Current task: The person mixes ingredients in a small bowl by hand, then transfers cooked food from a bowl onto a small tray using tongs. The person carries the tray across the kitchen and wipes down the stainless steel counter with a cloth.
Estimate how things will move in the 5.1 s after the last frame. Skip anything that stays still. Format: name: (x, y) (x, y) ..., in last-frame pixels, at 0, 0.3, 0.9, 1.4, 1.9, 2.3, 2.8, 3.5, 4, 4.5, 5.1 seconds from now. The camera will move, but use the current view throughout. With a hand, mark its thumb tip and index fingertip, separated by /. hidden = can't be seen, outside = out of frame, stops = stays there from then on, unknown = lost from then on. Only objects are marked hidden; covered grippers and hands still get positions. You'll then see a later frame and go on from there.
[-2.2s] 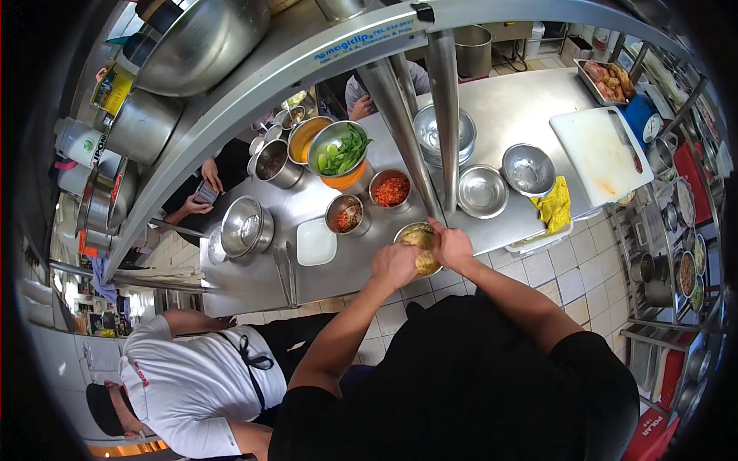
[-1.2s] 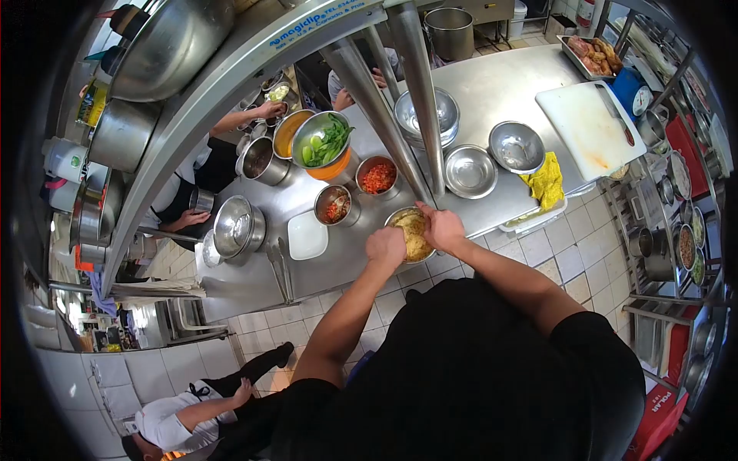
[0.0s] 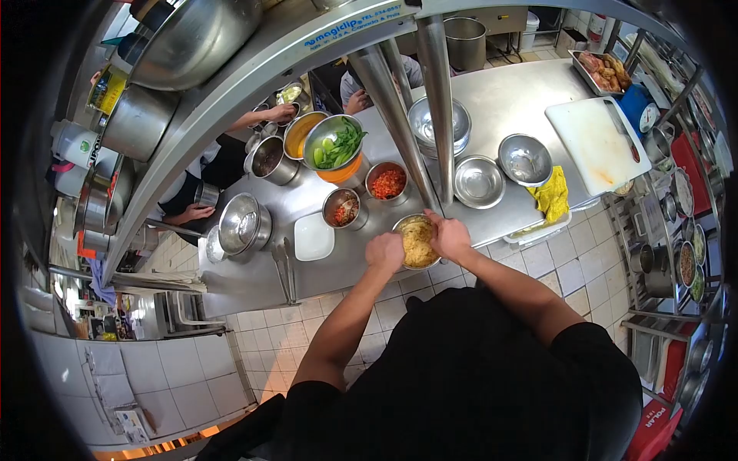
left hand: (398, 247)/(398, 242) (402, 243)/(403, 240) (414, 243)/(417, 238) (415, 247)/(414, 247) (416, 240)/(412, 241) (406, 244)/(403, 247) (407, 252)/(406, 251) (414, 255)/(416, 251) stops

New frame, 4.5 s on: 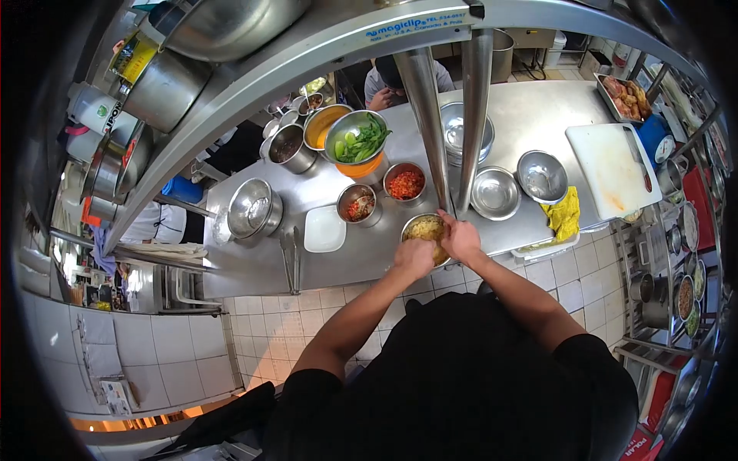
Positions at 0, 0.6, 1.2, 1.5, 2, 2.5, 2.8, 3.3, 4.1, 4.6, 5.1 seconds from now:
small steel pot of yellow mixture: (426, 239) (426, 239) (426, 240) (425, 240) (425, 238) (426, 240) (428, 240) (423, 235) (400, 210) stops
left hand: (429, 253)/(429, 251) (427, 257)/(429, 253) (416, 249)/(414, 250) (417, 259)/(416, 256) (426, 261)/(425, 256) (424, 256)/(426, 251) (420, 240)/(420, 236) (425, 255)/(425, 253) (351, 284)/(332, 278) (254, 267)/(255, 269) (225, 238)/(234, 241)
right hand: (450, 227)/(443, 212) (450, 228)/(442, 212) (449, 227)/(441, 212) (447, 229)/(440, 212) (447, 229)/(440, 212) (447, 229)/(441, 212) (449, 228)/(441, 212) (443, 228)/(437, 215) (411, 232)/(405, 241) (393, 267)/(396, 240) (541, 344)/(544, 351)

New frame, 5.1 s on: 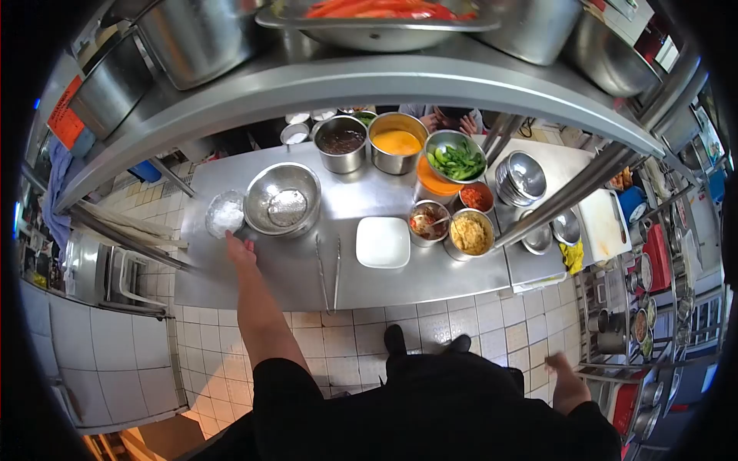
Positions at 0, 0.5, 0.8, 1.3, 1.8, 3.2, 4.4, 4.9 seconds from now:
shallow steel dish with white residue: (226, 214) (238, 233) (224, 283) (551, 283) (575, 313) (656, 421) stops
left hand: (228, 229)/(234, 236) (243, 251)/(246, 247) (227, 305)/(232, 299) (479, 277)/(479, 267) (558, 305)/(556, 304) (565, 338)/(563, 338) (499, 451)/(496, 448) (462, 459)/(458, 451)
right hand: (544, 359)/(545, 365) (539, 370)/(536, 376) (533, 372)/(529, 378) (526, 406)/(521, 405) (497, 458)/(490, 458) outside (586, 394)/(583, 393) (568, 374)/(567, 372)

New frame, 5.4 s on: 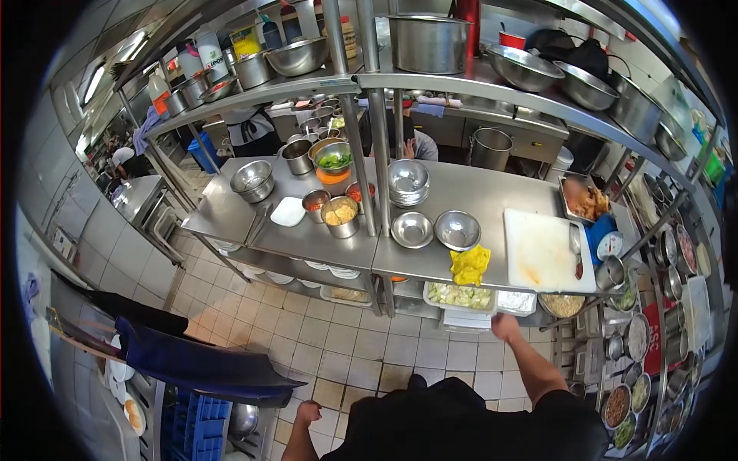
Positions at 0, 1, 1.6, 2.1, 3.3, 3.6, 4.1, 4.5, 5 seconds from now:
metal tongs: (258, 222) (258, 222) (258, 222) (261, 240) (323, 329) (322, 325) (292, 331) (279, 344) (255, 345)
left hand: (320, 419)/(320, 413) (291, 308)/(291, 309) (257, 230)/(245, 224) (265, 257)/(257, 254) (334, 342)/(329, 345) (329, 339)/(324, 346) (290, 342)/(290, 334) (296, 345)/(294, 348) (274, 345)/(276, 351)
right hand: (495, 321)/(496, 325) (463, 266)/(468, 267) (409, 215)/(420, 198) (381, 126)/(386, 129) (367, 130)/(369, 135) (370, 129)/(376, 135) (376, 128)/(382, 131) stops

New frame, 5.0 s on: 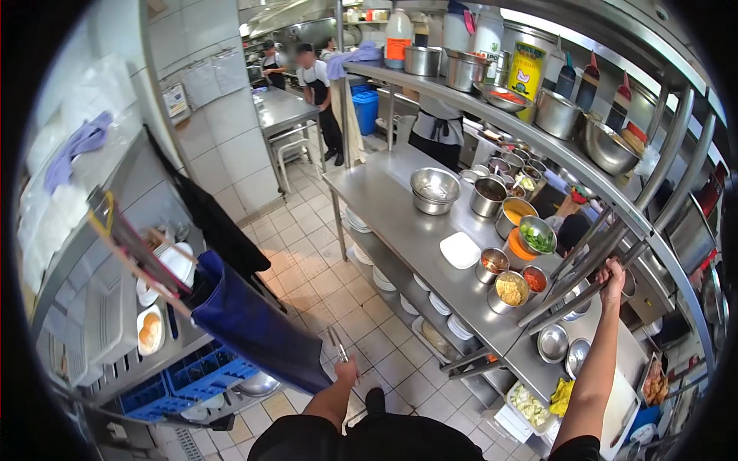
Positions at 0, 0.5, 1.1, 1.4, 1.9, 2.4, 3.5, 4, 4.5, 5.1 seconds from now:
metal tongs: (338, 345) (362, 390) (371, 409) (376, 382) (359, 369) (400, 371) (416, 348) (375, 347) (368, 340) (385, 360)
left hand: (358, 358)/(354, 363) (370, 403)/(368, 405) (377, 411)/(368, 412) (386, 395)/(371, 398) (360, 374)/(350, 373) (401, 380)/(392, 374) (413, 360)/(411, 356) (384, 378)/(376, 374) (385, 366)/(373, 364) (390, 366)/(381, 362)

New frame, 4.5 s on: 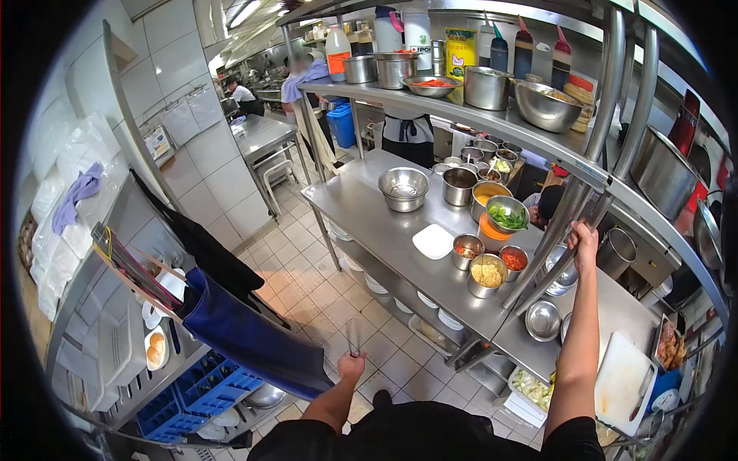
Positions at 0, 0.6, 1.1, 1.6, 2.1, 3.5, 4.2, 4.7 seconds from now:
metal tongs: (353, 339) (371, 357) (376, 354) (363, 343) (359, 376) (361, 362) (371, 368) (351, 384)
left hand: (374, 363)/(363, 362) (379, 363)/(370, 360) (384, 360)/(374, 357) (371, 362)/(364, 365) (366, 378)/(357, 378) (368, 378)/(360, 376) (373, 384)/(367, 382) (373, 392)/(366, 397)

